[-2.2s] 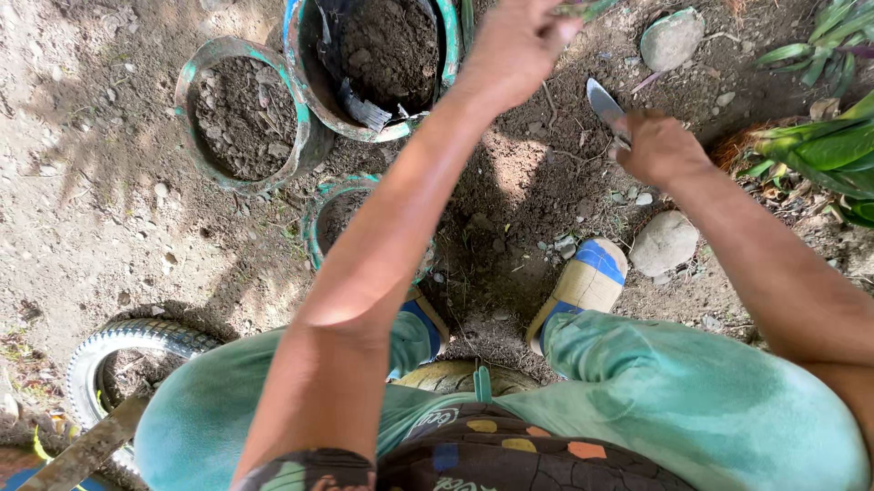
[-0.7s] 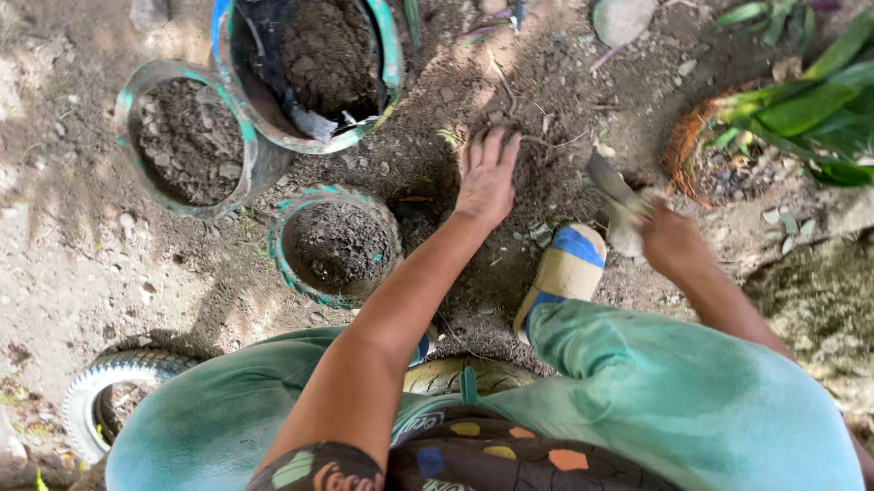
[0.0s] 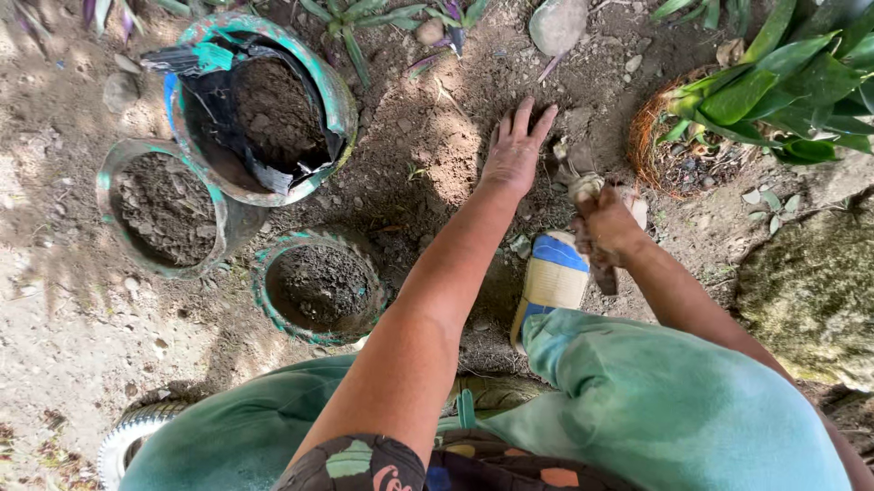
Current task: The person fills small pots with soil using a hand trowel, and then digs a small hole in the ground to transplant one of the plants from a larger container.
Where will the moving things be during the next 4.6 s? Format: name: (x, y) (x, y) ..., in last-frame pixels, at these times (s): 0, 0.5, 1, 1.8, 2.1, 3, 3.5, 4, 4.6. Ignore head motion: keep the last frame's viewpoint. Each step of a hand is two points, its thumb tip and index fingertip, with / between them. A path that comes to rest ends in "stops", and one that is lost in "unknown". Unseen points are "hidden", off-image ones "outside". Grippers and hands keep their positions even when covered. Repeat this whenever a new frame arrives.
knife with cloth-wrapped handle: (584, 198) (637, 221) (651, 184) (603, 215) (600, 214) (600, 193) (589, 208) (578, 186) (638, 203)
smooth gray rock: (630, 211) (630, 211) (659, 285) (727, 310) stops
leafy green plant with orange root ball: (731, 112) (731, 112) (731, 112) (731, 112) (742, 117) (759, 158) stops
left hand: (502, 160)/(554, 105) (532, 177)/(557, 120) (618, 285)/(636, 278) (541, 155)/(583, 120) (627, 127)/(623, 90) (578, 106)/(624, 52) (545, 148)/(597, 116) (500, 156)/(544, 86) (446, 192)/(471, 152)
right hand: (584, 206)/(589, 201) (640, 241)/(656, 246) (656, 208)/(676, 210) (609, 233)/(621, 222) (592, 232)/(597, 234) (584, 224)/(604, 211) (599, 224)/(607, 216) (588, 216)/(598, 191) (626, 241)/(653, 213)

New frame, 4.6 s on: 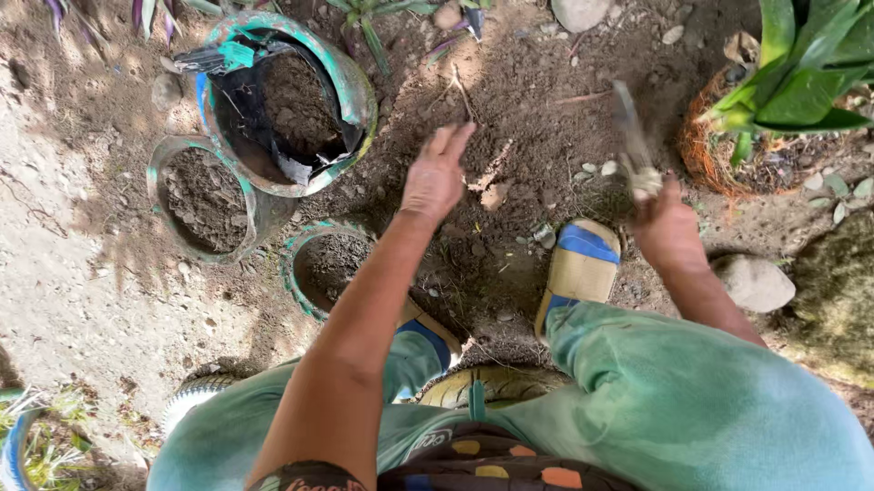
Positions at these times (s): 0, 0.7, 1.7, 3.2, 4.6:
knife with cloth-wrapped handle: (640, 170) (553, 210) (599, 142) hidden hidden
left hand: (448, 165)/(472, 124) (500, 226)/(487, 158) (474, 225)/(457, 134) (298, 148)/(287, 136) (277, 180)/(277, 165)
right hand: (630, 211)/(657, 181) (563, 224)/(577, 208) (530, 229)/(546, 147) (331, 97)/(290, 61) (342, 109)/(321, 107)

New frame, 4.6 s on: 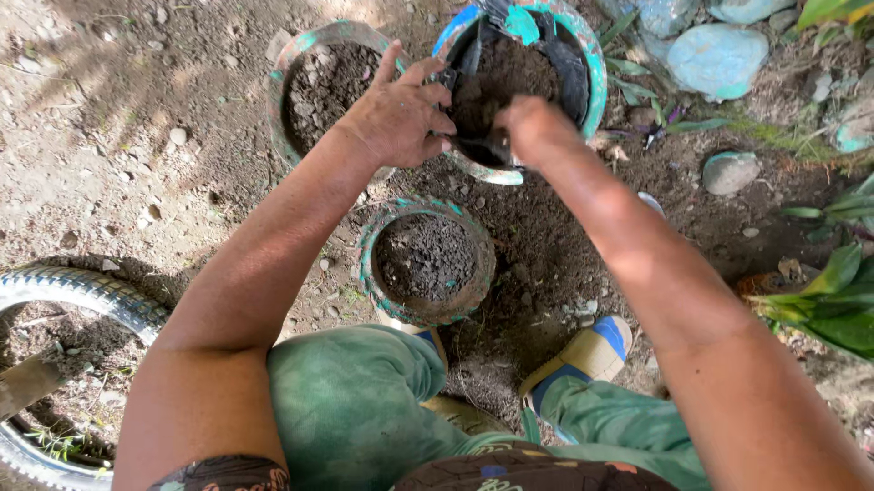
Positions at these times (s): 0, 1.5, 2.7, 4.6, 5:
small teal pot with notched rim: (425, 259) (425, 259) (425, 259) (425, 259) (461, 231)
left hand: (446, 153)/(449, 139) (480, 196)/(481, 160) (530, 225)/(529, 197) unknown
right hand: (516, 139)/(494, 121) (552, 108)/(543, 102) (614, 205)/(617, 197) (480, 228)/(500, 195) (483, 239)/(485, 238)

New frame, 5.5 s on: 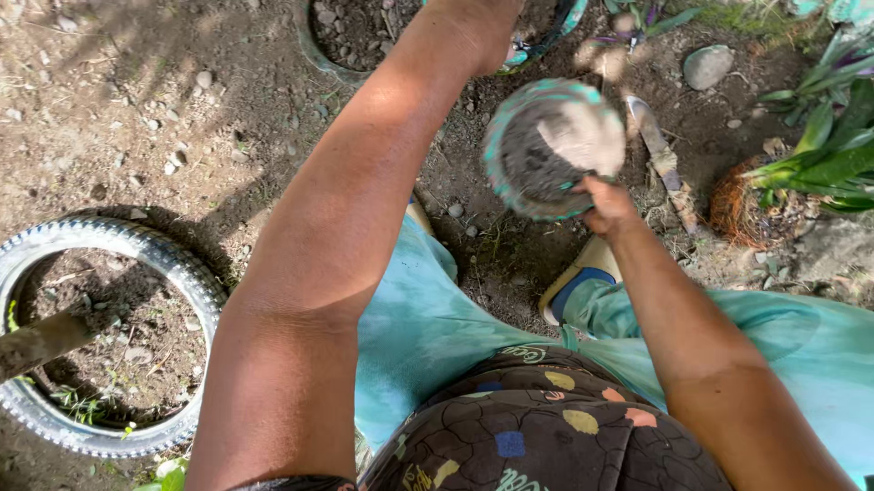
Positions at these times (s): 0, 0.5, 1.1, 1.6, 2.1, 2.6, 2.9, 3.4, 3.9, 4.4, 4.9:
knife with cloth-wrapped handle: (664, 162) (664, 162) (664, 162) (664, 162) (664, 162) (664, 162) (664, 162) (664, 162) (664, 162) (683, 157) (680, 153)
small teal pot with notched rim: (553, 149) (764, 94) (739, 133) (730, 127) (745, 117) stops
right hand: (579, 182)/(578, 177) (731, 137)/(707, 134) (701, 175)/(685, 174) (678, 158)/(662, 156) (606, 169)/(634, 157) (552, 201)/(532, 181) (557, 148)/(547, 152) (562, 130)/(566, 138) (629, 221)/(635, 216) (658, 229)/(678, 200) (631, 229)/(668, 208)

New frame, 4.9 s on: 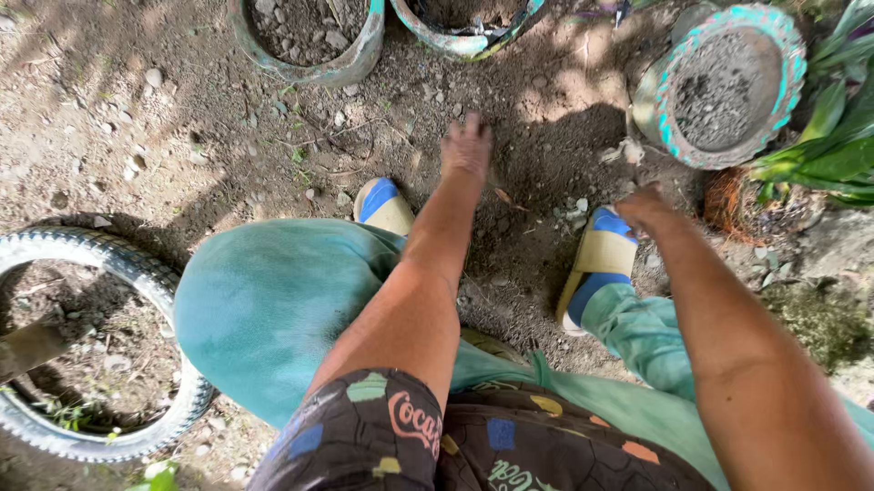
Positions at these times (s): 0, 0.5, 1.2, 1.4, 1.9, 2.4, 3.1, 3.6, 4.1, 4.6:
knife with cloth-wrapped handle: (628, 157) (606, 177) (697, 189) (617, 169) (658, 180) (679, 180) (636, 169) (568, 164) (588, 170) (671, 151)
left hand: (465, 158)/(489, 122) (470, 163)/(474, 148) (436, 173)/(459, 118) (438, 180)/(472, 129) (425, 189)/(421, 179) (439, 206)/(421, 181) (450, 183)/(442, 150) (445, 183)/(462, 127) (439, 169)/(458, 154) (495, 198)/(499, 140)
right hand: (616, 214)/(657, 189) (644, 176)/(655, 166) (627, 214)/(636, 229) (576, 202)/(580, 214) (585, 213)/(590, 218) (610, 207)/(620, 217) (602, 202)/(604, 207) (569, 214)/(574, 231) (562, 218)/(563, 232) (632, 231)/(642, 241)

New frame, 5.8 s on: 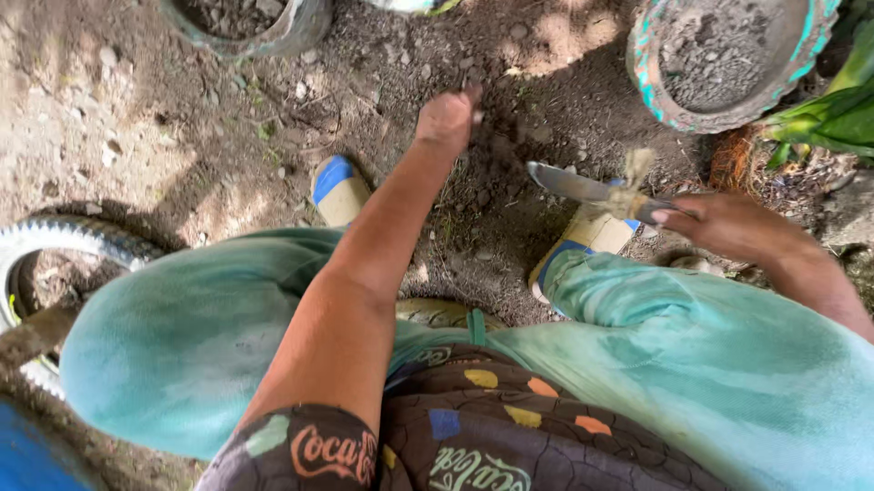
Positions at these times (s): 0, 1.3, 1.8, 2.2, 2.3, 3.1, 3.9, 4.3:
knife with cloth-wrapped handle: (621, 200) (545, 172) (499, 140) (615, 189) (567, 150) (527, 179) (508, 178) (502, 152)
left hand: (477, 104)/(476, 114) (408, 135)/(392, 87) (428, 136)/(432, 80) (469, 148)/(447, 84) (477, 158)/(450, 85) (465, 167)/(447, 99) (412, 151)/(415, 113) (410, 156)/(403, 121)
right hand: (654, 220)/(660, 223) (570, 184)/(579, 187) (516, 149)/(515, 162) (638, 232)/(633, 221) (588, 180)/(590, 191) (542, 196)/(539, 212) (531, 172)/(530, 193) (519, 169)/(536, 179)

